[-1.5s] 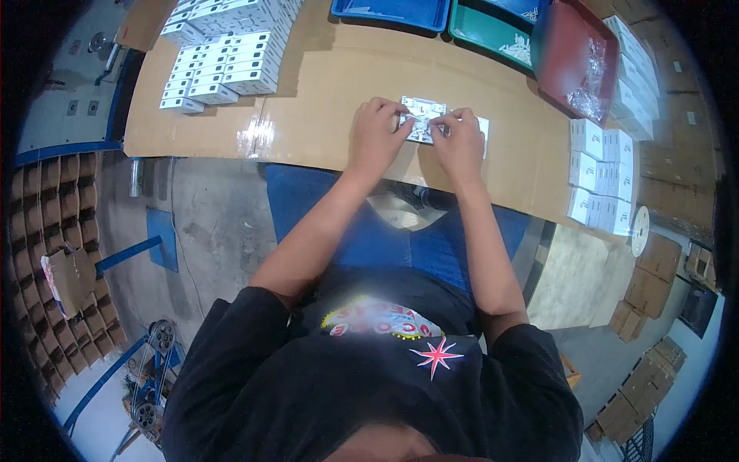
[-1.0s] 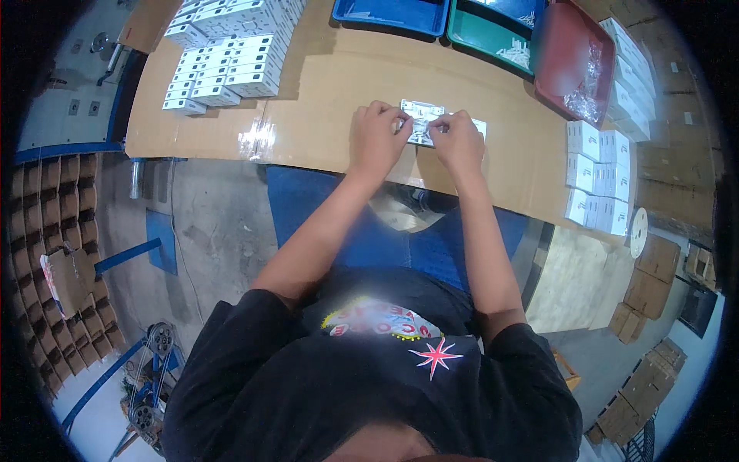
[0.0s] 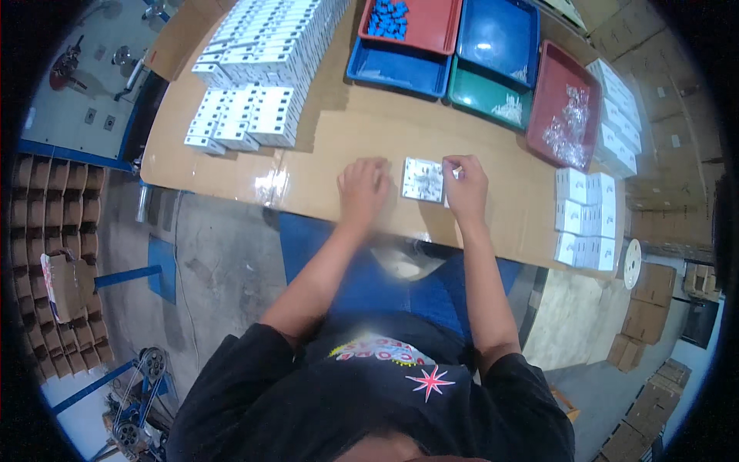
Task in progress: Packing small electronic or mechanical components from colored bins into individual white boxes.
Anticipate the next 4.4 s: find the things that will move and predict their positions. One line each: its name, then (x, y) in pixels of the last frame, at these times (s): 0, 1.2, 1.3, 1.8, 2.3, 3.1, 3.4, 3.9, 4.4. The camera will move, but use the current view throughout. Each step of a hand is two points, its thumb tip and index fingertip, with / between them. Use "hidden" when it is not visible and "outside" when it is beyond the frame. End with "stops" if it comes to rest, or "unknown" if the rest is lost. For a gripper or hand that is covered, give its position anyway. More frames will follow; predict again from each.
small blue connector: hidden (410, 28) (413, 30) (433, 148) (430, 161) (417, 157) (410, 163) stops
left hand: (382, 175)/(380, 161) (387, 182)/(387, 172) (386, 183)/(386, 173) (383, 177)/(383, 168) (381, 177)/(380, 168) (391, 181)/(385, 167) (394, 183)/(388, 168) (398, 186)/(393, 172) (398, 186)/(394, 174)
right hand: (446, 163)/(446, 161) (411, 35)/(409, 28) (414, 38)/(415, 29) (444, 145)/(438, 144) (437, 157)/(429, 152) (415, 167)/(421, 151) (411, 173)/(412, 157) (411, 173)/(410, 158) (417, 178)/(413, 156)

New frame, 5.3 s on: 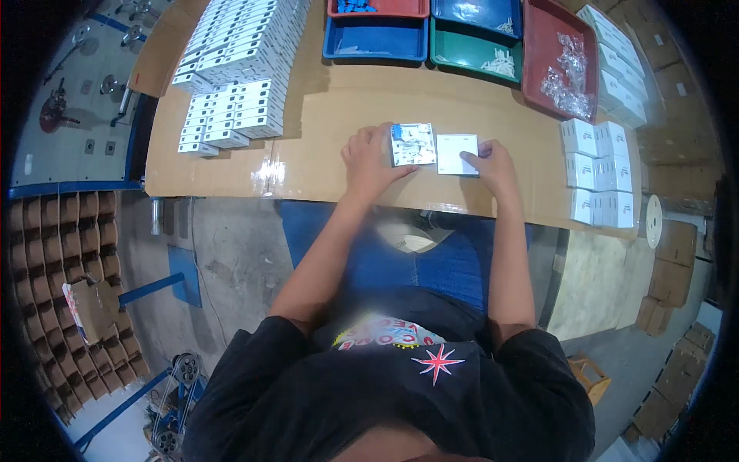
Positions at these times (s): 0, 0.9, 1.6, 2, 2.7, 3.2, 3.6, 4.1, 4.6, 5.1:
white box base holding a switch module: (412, 144) (400, 148) (399, 154) (397, 154) (399, 152) (407, 159) (407, 150) stops
white box lid with logo: (457, 154) (453, 142) (403, 150) (403, 150) (402, 149) (411, 155) stops
small blue connector: (397, 131) (381, 136) hidden hidden hidden hidden hidden hidden hidden hidden
left hand: (411, 169)/(390, 125) (361, 133)/(400, 125) (380, 137)/(408, 127) (380, 137)/(409, 129) (394, 148)/(404, 128) (398, 150)/(410, 149) (397, 142)/(407, 145) (396, 144)/(404, 142) (397, 145)/(400, 138) (400, 149)/(399, 139)
right hand: (467, 153)/(478, 155) (448, 130)/(450, 119) (383, 158)/(419, 124) (381, 157)/(416, 125) (417, 154)/(424, 141) (419, 155)/(409, 163) (416, 149)/(410, 157) (417, 152)/(410, 160) (420, 154)/(413, 155) (426, 145)/(427, 136)

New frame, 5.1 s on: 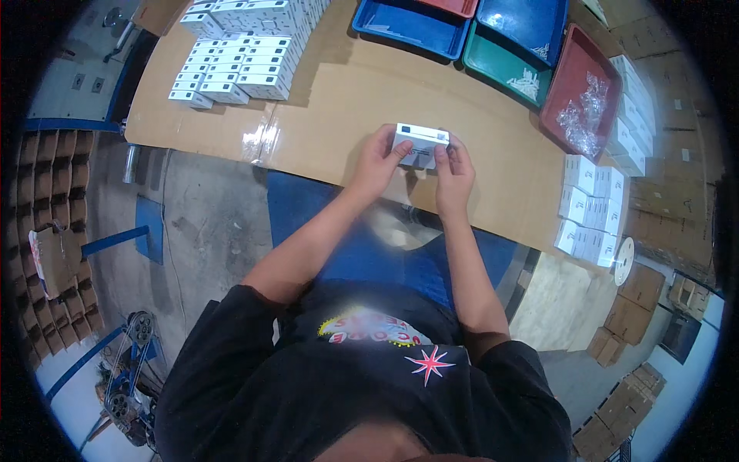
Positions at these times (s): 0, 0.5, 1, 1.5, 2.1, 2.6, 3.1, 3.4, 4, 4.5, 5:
white box base holding a switch module: (420, 147) (426, 150) (425, 152) (439, 149) (437, 149) (444, 138) (402, 69) (267, 15) (257, 18) stops
white box lid with logo: (420, 146) (427, 149) (426, 152) (439, 149) (437, 149) (445, 137) (402, 68) (268, 10) (256, 15) stops
left hand: (410, 142)/(410, 132) (415, 149)/(414, 136) (414, 143)/(412, 135) (426, 158)/(429, 145) (423, 153)/(427, 143) (431, 175)/(433, 138) (418, 245)/(413, 250) (422, 239)/(413, 247) (427, 233)/(418, 240) stops
right hand: (438, 145)/(440, 136) (444, 151)/(446, 140) (440, 145)/(437, 150) (462, 144)/(449, 159) (460, 140)/(451, 149) (435, 144)/(454, 137) (415, 81)/(427, 65) (281, 25)/(294, 5) (247, 27)/(245, 14) (250, 22)/(247, 7) (261, 27)/(260, 10)

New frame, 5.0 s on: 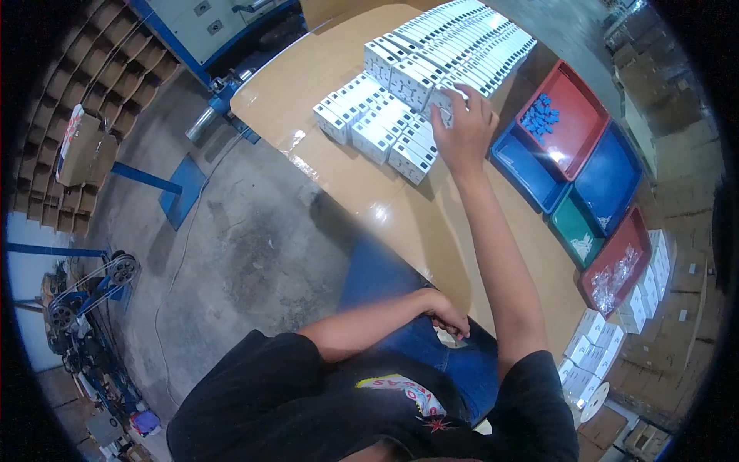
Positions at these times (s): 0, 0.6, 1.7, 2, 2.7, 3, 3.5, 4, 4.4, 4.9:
white box base holding a switch module: (562, 372) (562, 372) (550, 372) (552, 349) (501, 296) (502, 304) (480, 330) (488, 316) (494, 304) (502, 289)
white box lid with logo: (564, 371) (564, 371) (554, 372) (555, 350) (505, 297) (505, 305) (483, 332) (483, 339) (493, 342) (529, 321)
left hand: (466, 338)/(456, 340) (439, 334)/(442, 335) (445, 316)/(437, 317) (465, 332)/(462, 331) (502, 276)/(509, 271) (506, 282)/(514, 283) (496, 298)/(498, 314) (491, 317)/(493, 325) (495, 317)/(499, 328) (502, 267)/(511, 273)
right hand: (439, 112)/(448, 97) (535, 320)/(538, 318) (539, 367)/(545, 377) (536, 351)/(547, 357) (488, 313)/(510, 302) (483, 318)/(495, 309) (476, 329)/(483, 319) (474, 334)/(484, 327) (480, 334)/(491, 327) (521, 314)/(531, 319)

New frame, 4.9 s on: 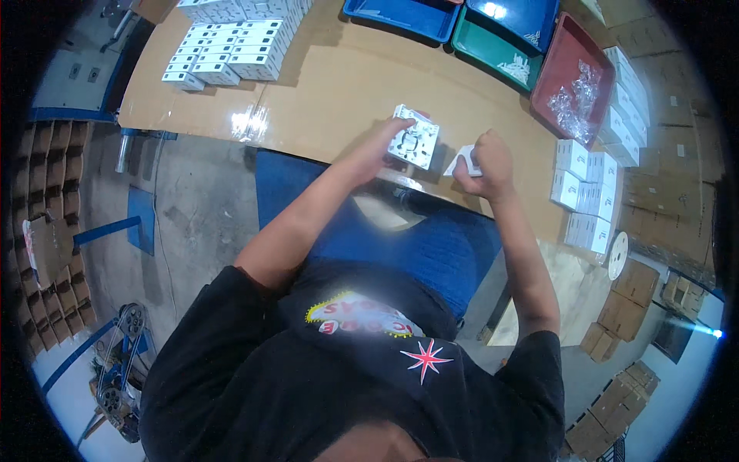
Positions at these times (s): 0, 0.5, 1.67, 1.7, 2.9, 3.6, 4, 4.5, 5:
white box base holding a switch module: (413, 137) (412, 133) (422, 127) stops
white box lid with logo: (464, 162) (460, 154) (466, 143) stops
small clear bag of screws: hidden hidden (562, 103) (562, 103) (564, 104) (425, 157) (426, 161) (422, 158) (416, 159)
left hand: (407, 115)/(428, 120) (412, 155)/(399, 97) (408, 154)/(403, 101) (403, 150)/(396, 100) (390, 131)/(382, 100) (422, 151)/(426, 147) (419, 149)/(423, 154) (416, 149)/(423, 149) (420, 172)/(428, 139)
right hand: (460, 160)/(474, 161) (453, 170)/(472, 144) (484, 147)/(498, 131) (495, 140)/(507, 128) (548, 110)/(550, 114) (436, 166)/(434, 166) (430, 160)/(430, 160) (424, 162)/(426, 160) (426, 165)/(422, 158)

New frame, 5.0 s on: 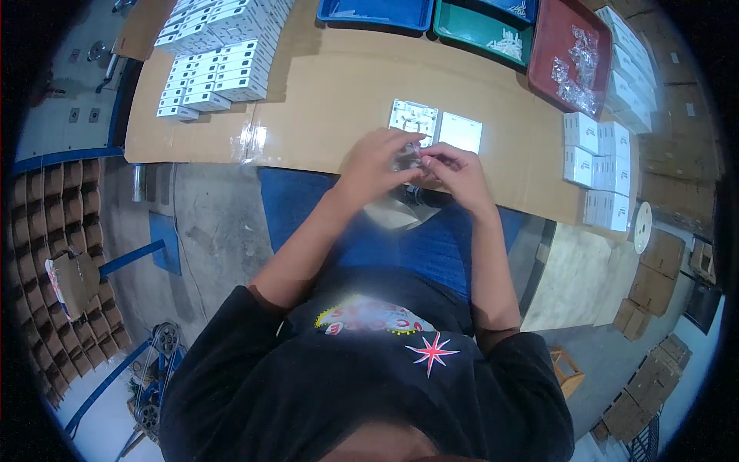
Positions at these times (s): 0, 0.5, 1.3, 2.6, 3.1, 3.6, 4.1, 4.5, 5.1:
small clear bag of screws: (409, 158) (408, 148) (402, 151) (407, 138) (406, 143) (403, 143) (401, 138) (403, 132) (402, 130)
small white wall plug: hidden hidden (485, 45) (440, 133) (423, 139) (417, 140) hidden hidden hidden
left hand: (418, 169)/(421, 134) (414, 161)/(413, 129) (412, 164)/(412, 138) (416, 150)/(412, 123) (417, 153)/(413, 124) (415, 152)/(411, 124) (414, 151)/(409, 122) (408, 154)/(405, 126) (406, 149)/(402, 123)
right hand: (424, 160)/(419, 154) (424, 155)/(419, 147) (489, 44)/(495, 44) (442, 133)/(441, 128) (425, 140)/(428, 137) (428, 137)/(425, 137) (466, 76)/(466, 75) (453, 31)/(453, 30) (449, 31)/(455, 28)

